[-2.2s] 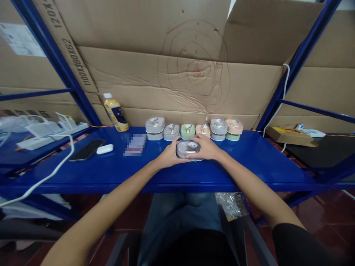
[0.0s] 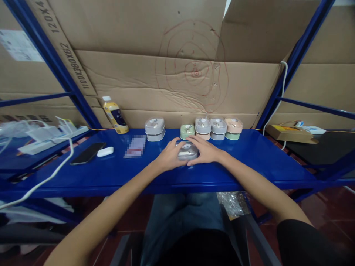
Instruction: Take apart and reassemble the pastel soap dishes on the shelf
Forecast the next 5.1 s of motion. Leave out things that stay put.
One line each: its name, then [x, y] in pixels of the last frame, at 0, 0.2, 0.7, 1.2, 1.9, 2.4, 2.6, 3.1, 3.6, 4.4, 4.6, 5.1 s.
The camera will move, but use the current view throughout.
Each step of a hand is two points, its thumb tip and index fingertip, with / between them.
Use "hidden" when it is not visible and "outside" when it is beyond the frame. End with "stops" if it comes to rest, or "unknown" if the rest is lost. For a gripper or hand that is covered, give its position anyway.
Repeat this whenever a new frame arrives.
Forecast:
grey soap dish: [187, 151] [191, 152] [193, 152] [180, 136] [192, 151] [190, 154] [179, 153] [173, 135] stops
grey soap dish: [155, 126] [155, 126] [155, 126] [155, 126] [155, 126] [155, 126] [155, 126] [155, 126] [158, 124] [190, 150] [190, 151] [185, 140]
clear soap dish lid: hidden [191, 149] [212, 129] [215, 127] [193, 147] hidden hidden hidden hidden hidden hidden hidden
clear soap dish lid: hidden hidden hidden hidden hidden hidden hidden hidden hidden hidden [190, 148] [207, 130]
left hand: [189, 164]/[188, 144] [193, 162]/[194, 144] [190, 159]/[192, 152] [177, 140]/[177, 140] [192, 162]/[185, 137] [189, 165]/[188, 145] [177, 162]/[174, 150] [175, 141]/[171, 137] [166, 127]/[148, 117] [190, 164]/[190, 138] [190, 164]/[187, 136] [182, 147]/[184, 143]
right hand: [188, 167]/[184, 139] [190, 162]/[188, 141] [207, 133]/[207, 128] [210, 128]/[209, 126] [193, 159]/[189, 140] [192, 162]/[186, 142] [189, 157]/[186, 139] [191, 149]/[190, 141] [190, 150]/[190, 144] [192, 165]/[186, 138] [190, 162]/[186, 139] [203, 136]/[205, 126]

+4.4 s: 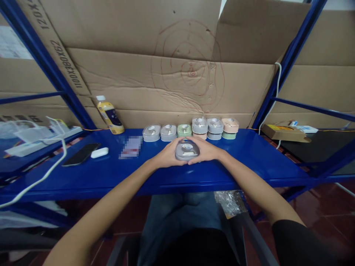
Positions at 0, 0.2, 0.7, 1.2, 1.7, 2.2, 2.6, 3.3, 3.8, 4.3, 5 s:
grey soap dish: [187, 150] [187, 151] [182, 140] [182, 144] [187, 150] [186, 151] [186, 151] [183, 123] stops
grey soap dish: [151, 133] [151, 133] [151, 133] [151, 133] [151, 133] [151, 133] [151, 133] [151, 133] [151, 133] [155, 131] [175, 133]
clear soap dish lid: hidden [187, 148] [204, 130] [204, 130] [187, 146] hidden hidden hidden hidden hidden hidden
left hand: [187, 164]/[187, 139] [187, 164]/[184, 137] [179, 147]/[181, 143] [179, 152]/[181, 145] [187, 162]/[181, 139] [187, 164]/[182, 139] [186, 163]/[184, 140] [188, 127]/[174, 119] [174, 121]/[167, 119] [161, 138]/[149, 128] [174, 145]/[170, 125]
right hand: [189, 165]/[183, 138] [188, 163]/[183, 140] [200, 136]/[202, 126] [199, 136]/[201, 124] [189, 160]/[184, 137] [188, 163]/[180, 142] [190, 162]/[183, 139] [206, 125]/[203, 128] [205, 127]/[201, 131] [203, 128]/[200, 133] [196, 135]/[196, 127]

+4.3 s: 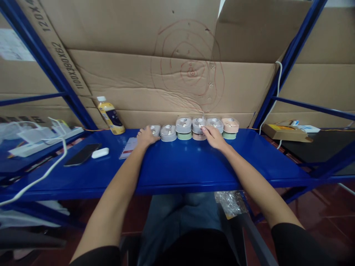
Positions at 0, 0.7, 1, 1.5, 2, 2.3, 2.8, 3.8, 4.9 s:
grey soap dish: [154, 132] [174, 133] [186, 153] [184, 153] [183, 151] [164, 128] [183, 148] [187, 151] [165, 123]
clear soap dish lid: hidden hidden [187, 151] [205, 130] [205, 127] [205, 127] [205, 126] [188, 148] hidden
left hand: [161, 138]/[149, 128] [173, 145]/[169, 125] [183, 167]/[188, 140] [183, 162]/[185, 147] [183, 158]/[186, 152] [164, 135]/[165, 135] [181, 156]/[184, 146] [186, 164]/[180, 134] [171, 126]/[155, 123]
right hand: [202, 128]/[199, 133] [196, 135]/[196, 127] [189, 167]/[181, 144] [200, 134]/[201, 127] [202, 132]/[205, 127] [202, 132]/[204, 126] [203, 131]/[205, 125] [188, 161]/[183, 141] unknown

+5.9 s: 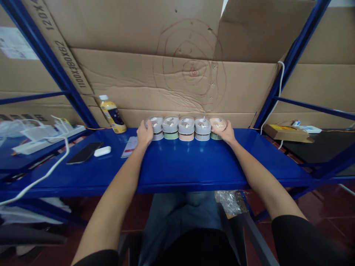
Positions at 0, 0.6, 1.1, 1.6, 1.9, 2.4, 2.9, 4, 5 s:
peach soap dish: [218, 125] [216, 113] [192, 151] [192, 151] [192, 147] [175, 141] [193, 151] [193, 151] [249, 137]
clear soap dish lid: hidden hidden [193, 148] [202, 138] [218, 143] [220, 141] [214, 136] [194, 149] hidden
left hand: [150, 121]/[145, 120] [179, 131]/[177, 125] [190, 162]/[191, 141] [191, 160]/[193, 140] [190, 151]/[192, 149] [173, 144]/[172, 144] [190, 160]/[191, 152] [192, 162]/[189, 136] [193, 161]/[192, 145]
right hand: [212, 131]/[227, 120] [221, 120]/[224, 110] [203, 162]/[194, 143] [199, 148]/[197, 135] [208, 137]/[213, 144] [209, 140]/[213, 143] [206, 139]/[205, 135] [192, 161]/[188, 142] [247, 132]/[257, 132]

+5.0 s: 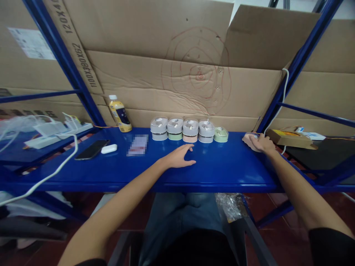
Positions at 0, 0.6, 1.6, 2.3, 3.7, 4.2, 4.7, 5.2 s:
peach soap dish: [252, 141] [233, 133] stops
green soap dish: [221, 134] [221, 134] [199, 158] [185, 131] [200, 155] [207, 156] [224, 149] [220, 135]
cream soap dish base: hidden hidden hidden [195, 156] [204, 166] hidden hidden hidden
clear soap dish lid: hidden hidden [198, 147] [225, 131] [200, 153] hidden hidden hidden
left hand: [195, 162]/[195, 146] [195, 162]/[195, 148] [195, 168]/[194, 138] [181, 136]/[182, 138] [197, 169]/[196, 141] [195, 160]/[195, 142] [192, 157]/[193, 147] [193, 158]/[192, 148]
right hand: [250, 136]/[259, 136] [233, 130]/[240, 126] [200, 156]/[199, 138] [218, 134]/[221, 125] [201, 165]/[192, 148] [208, 173]/[203, 146] [226, 160]/[225, 142] [219, 133]/[220, 128]

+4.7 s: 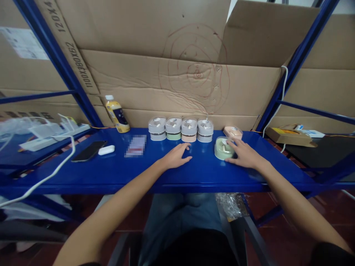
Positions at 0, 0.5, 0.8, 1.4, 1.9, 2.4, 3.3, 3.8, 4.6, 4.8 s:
grey soap dish: [205, 127] [205, 127] [204, 127] [199, 135] [192, 152] [193, 152] [188, 140] [193, 147] [195, 151] [195, 152]
green soap dish: [224, 149] [219, 134] [222, 134] stops
cream soap dish base: hidden hidden hidden hidden hidden hidden [193, 155] [193, 155] [200, 160] [200, 162]
clear soap dish lid: hidden hidden hidden hidden [192, 149] [212, 131] [212, 131] [207, 136] [196, 148] [196, 149]
left hand: [192, 157]/[192, 147] [192, 158]/[191, 148] [192, 158]/[191, 149] [189, 150]/[185, 134] [192, 163]/[193, 140] [191, 159]/[194, 154] [183, 145]/[185, 143] [191, 156]/[191, 151] [194, 163]/[189, 134] [194, 164]/[192, 136]
right hand: [226, 159]/[225, 141] [218, 132]/[219, 128] [198, 131]/[209, 124] [207, 138]/[202, 129] [194, 166]/[187, 140] [208, 135]/[207, 128] [208, 132]/[207, 127] [202, 142]/[201, 133] [193, 159]/[189, 141] [192, 161]/[189, 142]

